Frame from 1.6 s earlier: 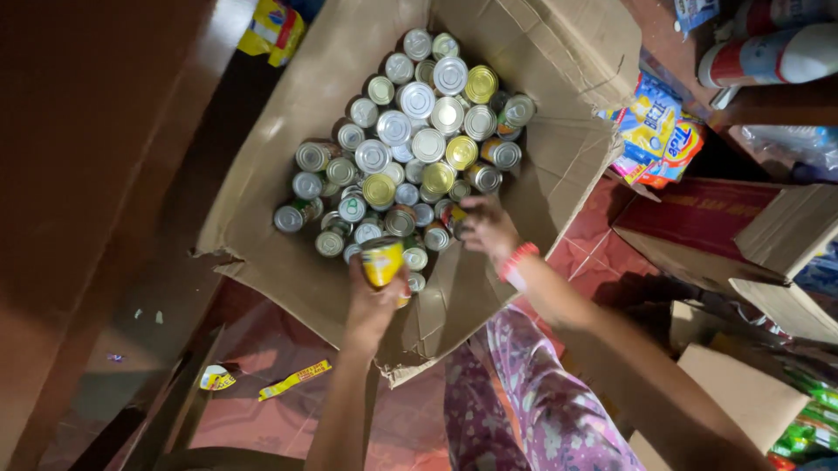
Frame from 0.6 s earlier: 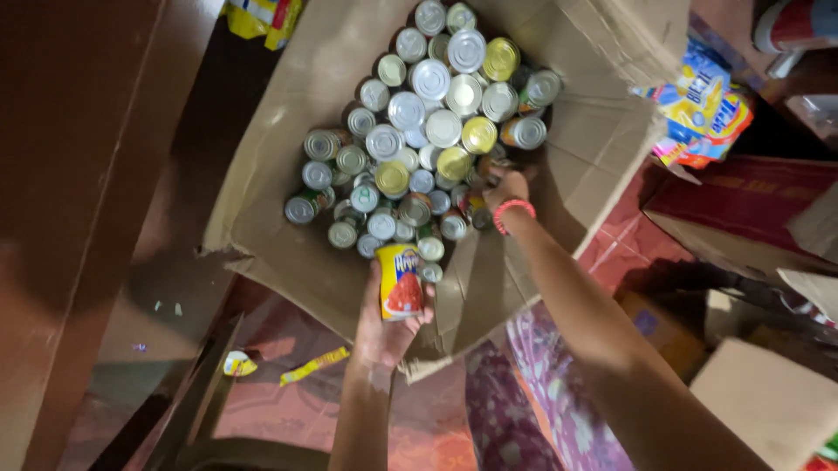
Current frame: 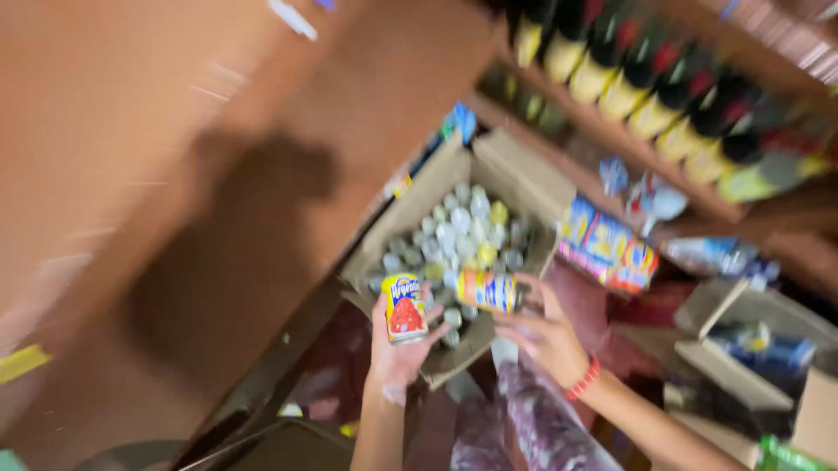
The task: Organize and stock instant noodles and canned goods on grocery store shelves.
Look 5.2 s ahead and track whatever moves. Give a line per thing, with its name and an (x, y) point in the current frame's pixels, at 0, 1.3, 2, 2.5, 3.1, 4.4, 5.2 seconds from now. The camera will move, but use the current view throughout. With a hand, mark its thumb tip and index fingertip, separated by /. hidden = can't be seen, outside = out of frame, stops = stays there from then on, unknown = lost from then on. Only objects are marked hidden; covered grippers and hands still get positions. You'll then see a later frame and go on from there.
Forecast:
yellow corned beef can with red picture: (405, 309) (107, 72) outside outside outside outside outside
yellow Argentina can with orange picture: (487, 290) (349, 9) outside outside outside stops
left hand: (381, 297)/(415, 284) outside/(137, 37) outside outside outside outside outside
right hand: (503, 329)/(501, 312) (386, 55)/outside outside outside outside outside outside

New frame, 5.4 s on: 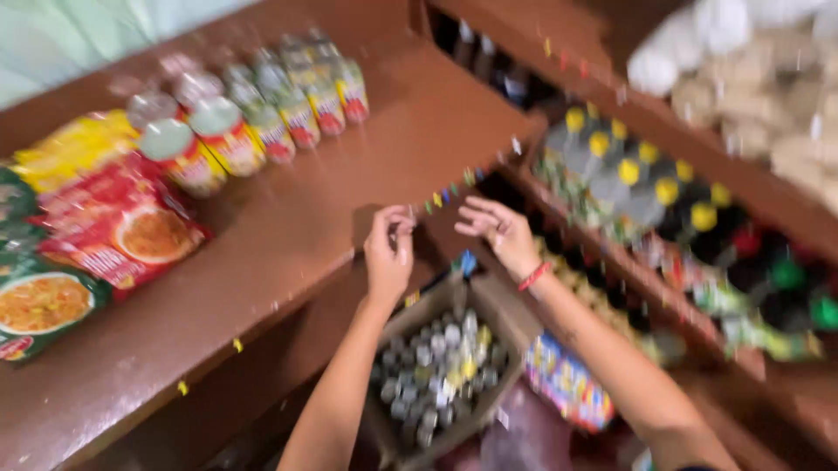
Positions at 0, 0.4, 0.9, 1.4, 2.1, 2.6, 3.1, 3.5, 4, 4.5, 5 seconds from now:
yellow Argentina can with orange picture: hidden hidden (437, 348) (437, 348) (428, 347) (438, 372) (443, 374) (444, 368) (458, 369) (432, 344) (460, 240)
green Fresca tuna can: hidden hidden hidden hidden (475, 393) (458, 406) (465, 407) (465, 404) (482, 415) (455, 364) (457, 267)
green Fresca tuna can: hidden (406, 377) (406, 377) (406, 377) (406, 377) (406, 377) (408, 364) (415, 368) (428, 390) (385, 364) (387, 270)
left hand: (399, 219)/(396, 206) (439, 397)/(438, 385) (438, 459)/(441, 446) (428, 375)/(432, 350) (434, 363)/(426, 349) (454, 407)/(443, 389) (407, 375)/(408, 356) (419, 384)/(411, 366) (417, 390)/(407, 369) (363, 352)/(360, 326) (391, 270)/(369, 236)
right hand: (478, 219)/(470, 201) (523, 374)/(516, 350) (486, 432)/(479, 413) (474, 393)/(465, 380) (474, 396)/(464, 388) (458, 377)/(456, 369) (466, 377)/(466, 375) (466, 376)/(467, 373) (500, 377)/(494, 373) (490, 329)/(478, 323) (490, 218)/(475, 212)

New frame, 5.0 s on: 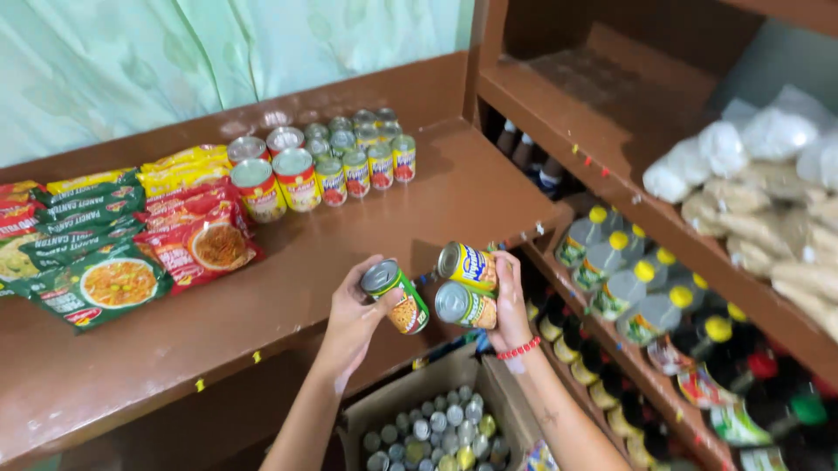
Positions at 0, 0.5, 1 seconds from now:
yellow Argentina can with orange picture: (469, 266) (469, 173) (457, 145)
green Fresca tuna can: (466, 306) (466, 201) (449, 175)
green Fresca tuna can: (395, 296) (415, 211) (411, 109)
left hand: (398, 293)/(384, 259) (430, 211)/(408, 185) (419, 107)/(402, 76)
right hand: (505, 260)/(491, 255) (495, 162)/(489, 162) (484, 140)/(475, 142)

